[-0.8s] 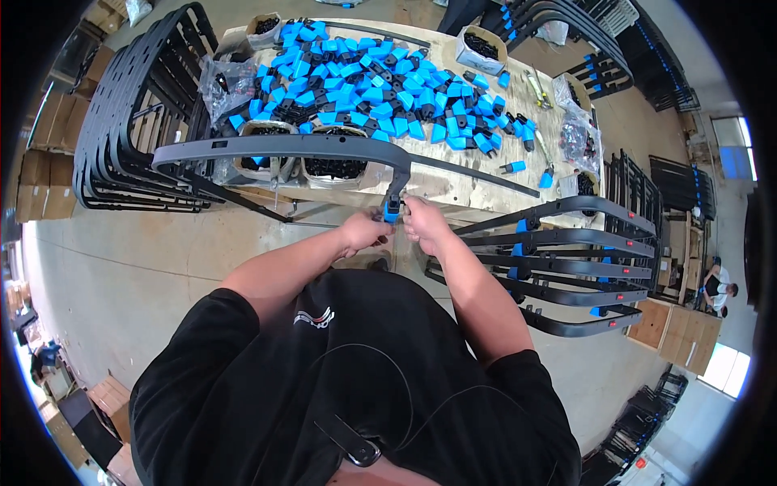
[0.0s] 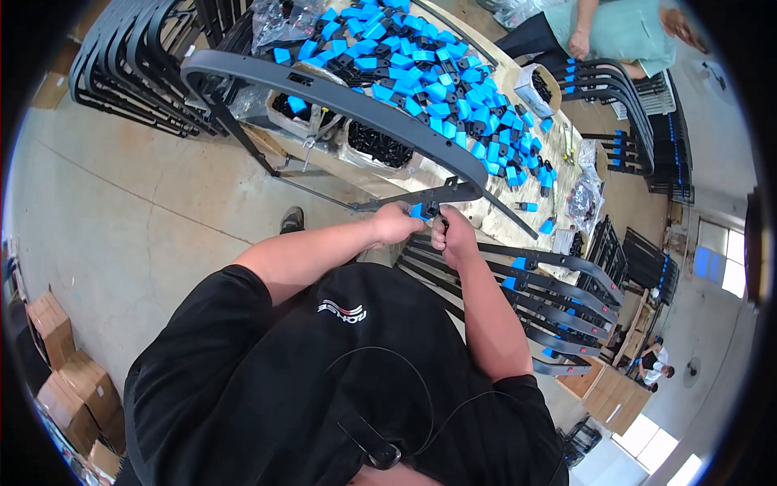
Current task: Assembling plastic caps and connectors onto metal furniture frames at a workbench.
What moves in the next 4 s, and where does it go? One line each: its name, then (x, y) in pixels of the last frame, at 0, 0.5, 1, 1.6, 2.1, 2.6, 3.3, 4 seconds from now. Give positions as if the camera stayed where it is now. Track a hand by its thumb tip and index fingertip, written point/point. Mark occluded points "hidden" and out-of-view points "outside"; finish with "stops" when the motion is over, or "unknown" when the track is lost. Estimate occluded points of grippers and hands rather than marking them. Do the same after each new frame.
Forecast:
left hand: (421, 225)/(414, 224) (424, 237)/(414, 237) (424, 236)/(413, 240) (425, 235)/(415, 238) (422, 236)/(412, 240) (419, 235)/(411, 238) (416, 235)/(410, 239) (418, 231)/(416, 217)
right hand: (444, 202)/(441, 219) (443, 204)/(440, 220) (442, 204)/(439, 219) (440, 202)/(437, 218) (439, 205)/(435, 216) (439, 202)/(433, 214) (439, 205)/(436, 215) (471, 212)/(435, 224)

